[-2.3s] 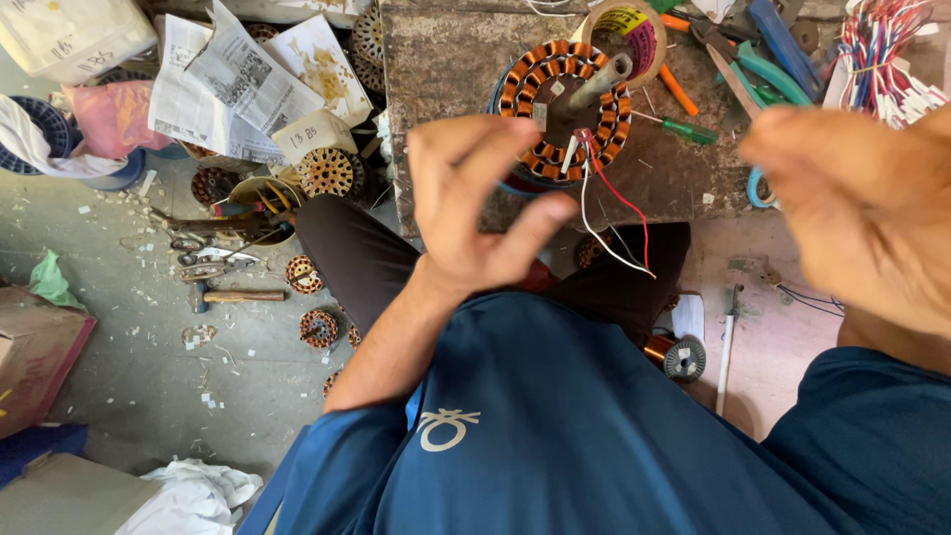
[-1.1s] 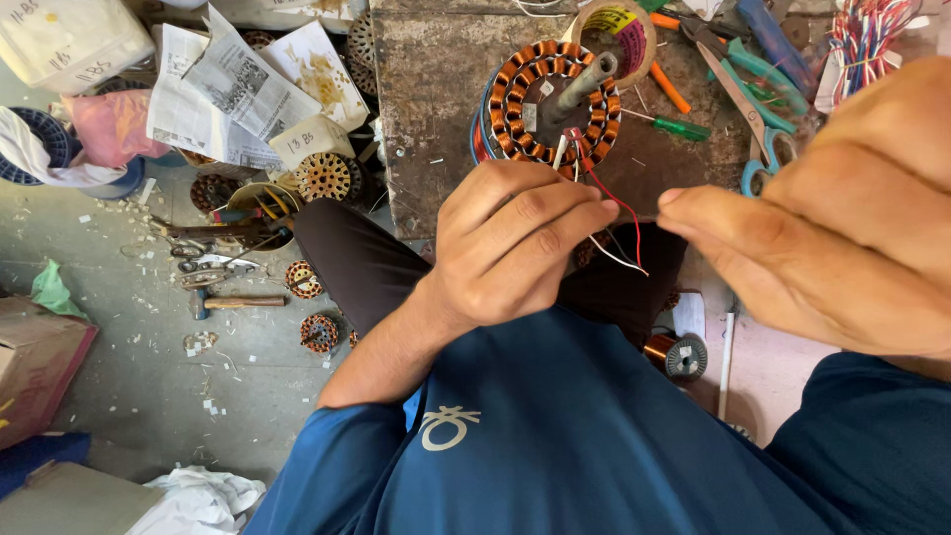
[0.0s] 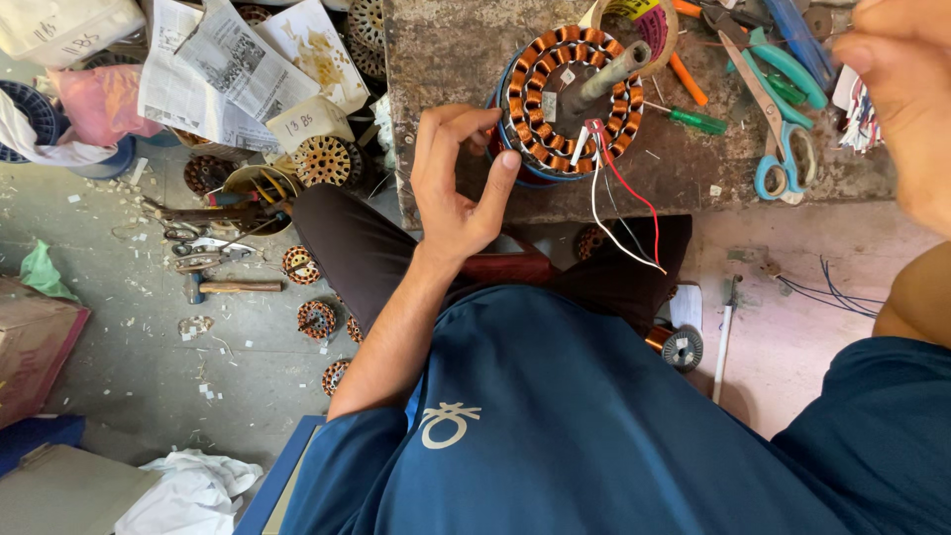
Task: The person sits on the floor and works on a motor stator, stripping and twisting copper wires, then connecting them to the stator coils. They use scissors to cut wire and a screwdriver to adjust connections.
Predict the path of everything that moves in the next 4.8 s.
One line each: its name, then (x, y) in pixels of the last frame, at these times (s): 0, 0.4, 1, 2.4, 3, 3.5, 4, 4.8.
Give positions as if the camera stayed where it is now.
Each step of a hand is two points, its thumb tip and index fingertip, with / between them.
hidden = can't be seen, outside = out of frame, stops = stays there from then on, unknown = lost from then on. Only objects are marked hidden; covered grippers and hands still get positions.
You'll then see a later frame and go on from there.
thin copper wire strand: hidden hidden hidden hidden hidden hidden (642, 108) (623, 25)
left hand: (516, 150)/(493, 117) (515, 150)/(493, 116) (518, 152)/(497, 120) (513, 156)/(494, 125) (510, 152)/(491, 123) (513, 153)/(491, 116) (682, 58)/(660, 34) (633, 10)/outside
right hand: (829, 72)/(810, 46) (751, 55)/(729, 36) (690, 73)/(680, 56) (735, 61)/(693, 47) (732, 55)/(700, 49) (708, 69)/(692, 63) (666, 82)/(679, 98) (580, 108)/(598, 103)

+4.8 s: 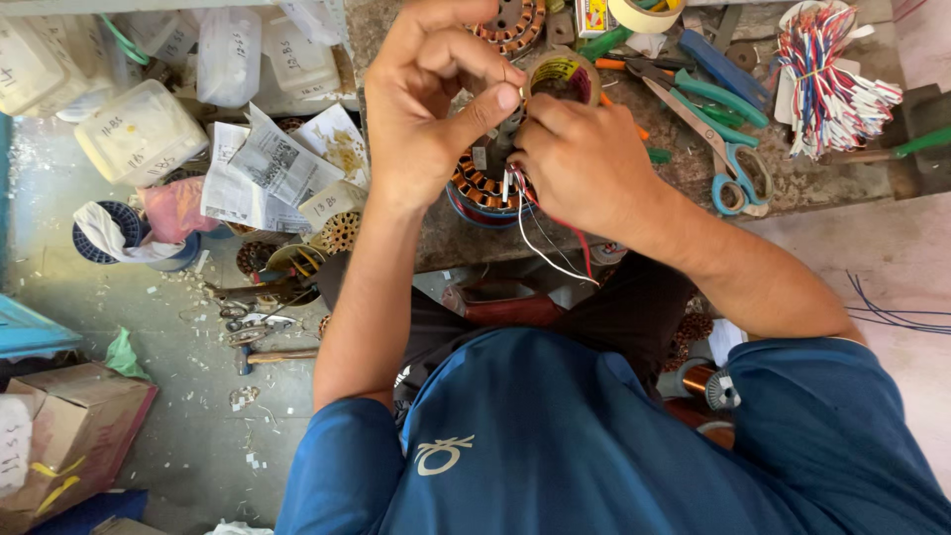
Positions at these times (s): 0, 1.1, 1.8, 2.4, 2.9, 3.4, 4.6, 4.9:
red, white and black lead wires: (548, 235) (548, 235) (548, 235) (548, 235) (538, 247) (522, 262) (523, 238) (524, 237)
thin copper wire strand: (523, 98) (518, 81) (532, 100) (576, 147) hidden hidden (522, 223) (524, 224)
left hand: (516, 88)/(483, 21) (512, 82)/(480, 36) (518, 83)/(520, 64) (530, 149)/(527, 98) (536, 270)/(541, 256) (519, 279)/(514, 252) (516, 232)/(503, 224) (515, 228)/(504, 223)
right hand: (518, 163)/(532, 156) (521, 159)/(532, 148) (548, 172)/(514, 154) (595, 192)/(589, 180) (575, 162)/(561, 162) (553, 186)/(555, 179) (536, 217)/(544, 202) (539, 218)/(545, 203)

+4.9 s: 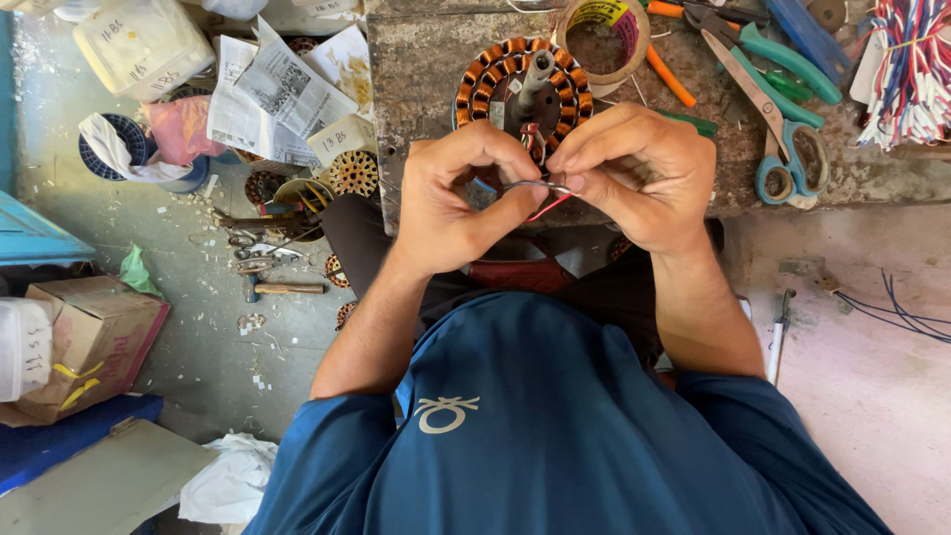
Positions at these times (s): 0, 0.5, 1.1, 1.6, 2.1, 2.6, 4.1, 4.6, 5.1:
thin copper wire strand: (550, 180) (553, 188) (562, 184) (568, 187) (569, 189) (571, 184) (578, 196) stops
left hand: (539, 185)/(528, 177) (540, 188)/(547, 175) (549, 171)/(569, 186) (556, 181)/(558, 189) (558, 190)/(562, 193) (562, 189)/(560, 180) (565, 191)/(566, 185) stops
right hand: (569, 174)/(577, 158) (555, 215)/(569, 199) (570, 192)/(572, 190) (569, 191)/(574, 193) (564, 191)/(579, 190) (580, 186)/(610, 173) (588, 195)/(608, 180) (562, 217)/(567, 208) (578, 191)/(591, 190)

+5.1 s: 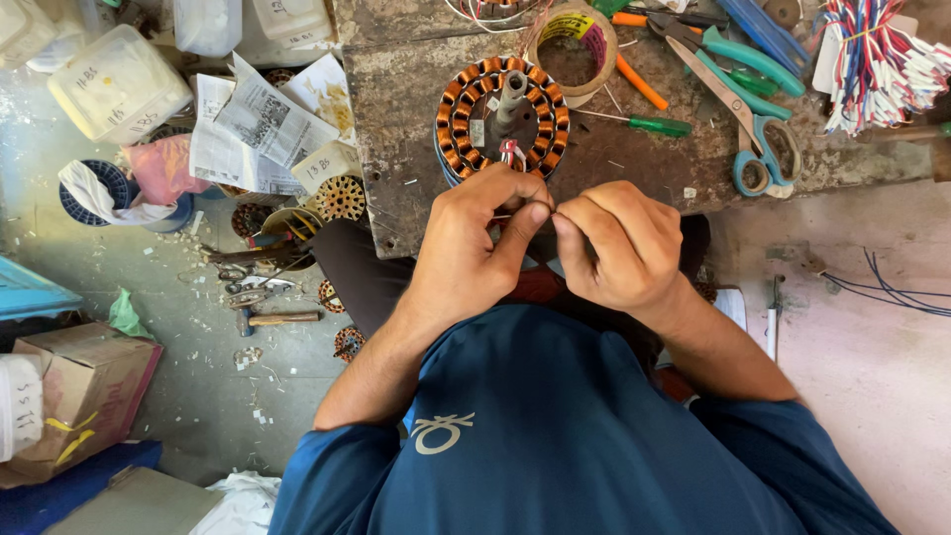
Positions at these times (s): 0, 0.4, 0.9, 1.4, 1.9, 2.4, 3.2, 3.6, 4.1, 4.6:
red, white and black lead wires: (523, 208) (525, 211) (530, 213) (529, 213) (536, 211) (538, 205) (539, 187) (562, 174) (578, 174) (565, 181)
thin copper wire strand: (553, 211) (552, 212) (557, 215) (556, 213) (565, 206) (557, 209) (554, 190) hidden hidden hidden
left hand: (541, 210)/(543, 204) (540, 207)/(541, 201) (543, 210)/(544, 207) (545, 209)/(546, 203) (550, 216)/(545, 207) (547, 217)/(546, 212) (558, 204)/(553, 199) (557, 198)/(546, 187) (553, 211)/(539, 197) (548, 218)/(543, 200)
right hand: (556, 205)/(568, 204) (559, 210)/(568, 209) (566, 215)/(577, 204) (569, 209)/(562, 218) (568, 196)/(573, 189) (564, 204)/(572, 201) (565, 187)/(565, 181) (595, 183)/(572, 173) (591, 183)/(580, 181) (565, 202)/(562, 192)

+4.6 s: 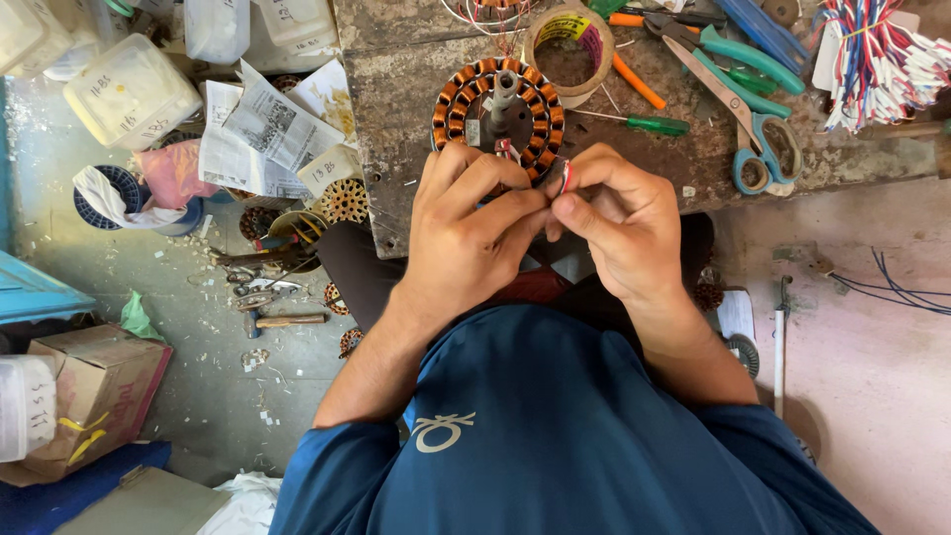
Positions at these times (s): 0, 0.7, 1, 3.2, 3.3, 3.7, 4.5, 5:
red, white and black lead wires: (563, 178) (515, 169) (513, 178) (498, 170) (498, 166) (498, 161) (497, 147) (506, 141)
right hand: (564, 200)/(561, 189) (543, 156)/(533, 142) (532, 165)/(512, 147) (532, 185)/(519, 144) (530, 180)/(522, 144) (509, 164)/(515, 150) (516, 140)/(526, 132) (519, 133)/(525, 122)

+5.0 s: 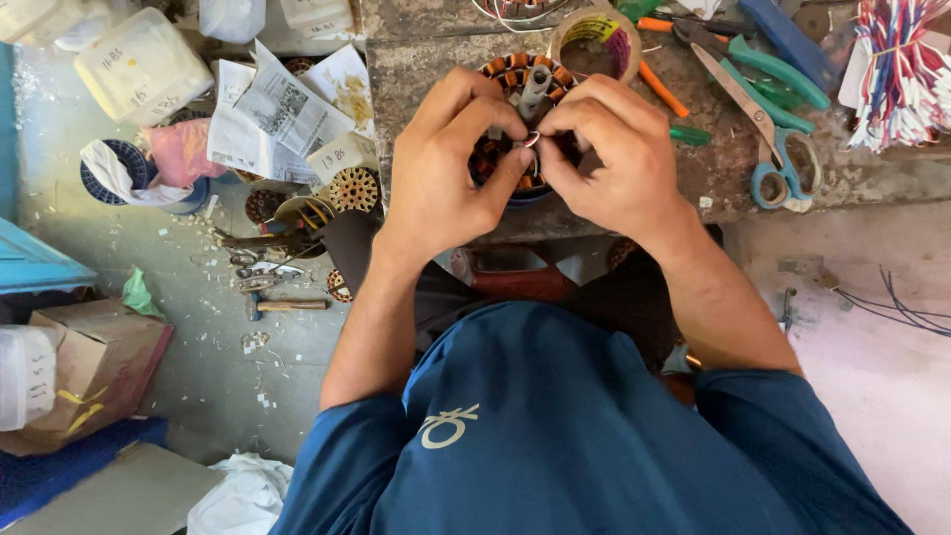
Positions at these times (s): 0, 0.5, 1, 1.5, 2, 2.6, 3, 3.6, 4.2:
red, white and black lead wires: (529, 143) (535, 149) (529, 157) (533, 157) (534, 147) (514, 159) (505, 168) (517, 158) (517, 158)
thin copper wire strand: hidden (683, 212) (677, 273) (683, 262) (707, 271) (705, 298) (704, 323) (625, 164) (565, 44)
left hand: (528, 156)/(516, 134) (529, 165)/(510, 144) (525, 169)/(513, 152) (526, 151)/(519, 138) (544, 116)/(535, 73) (566, 62)/(577, 49) (540, 69)/(555, 66) (577, 21)/(564, 1) (561, 66)/(529, 55)
right hand: (542, 136)/(550, 126) (547, 143)/(557, 130) (547, 157)/(544, 137) (553, 156)/(545, 128) (559, 163)/(551, 132) (550, 193)/(555, 168) (548, 189)/(541, 163) (552, 181)/(562, 135) (485, 197)/(584, 84)

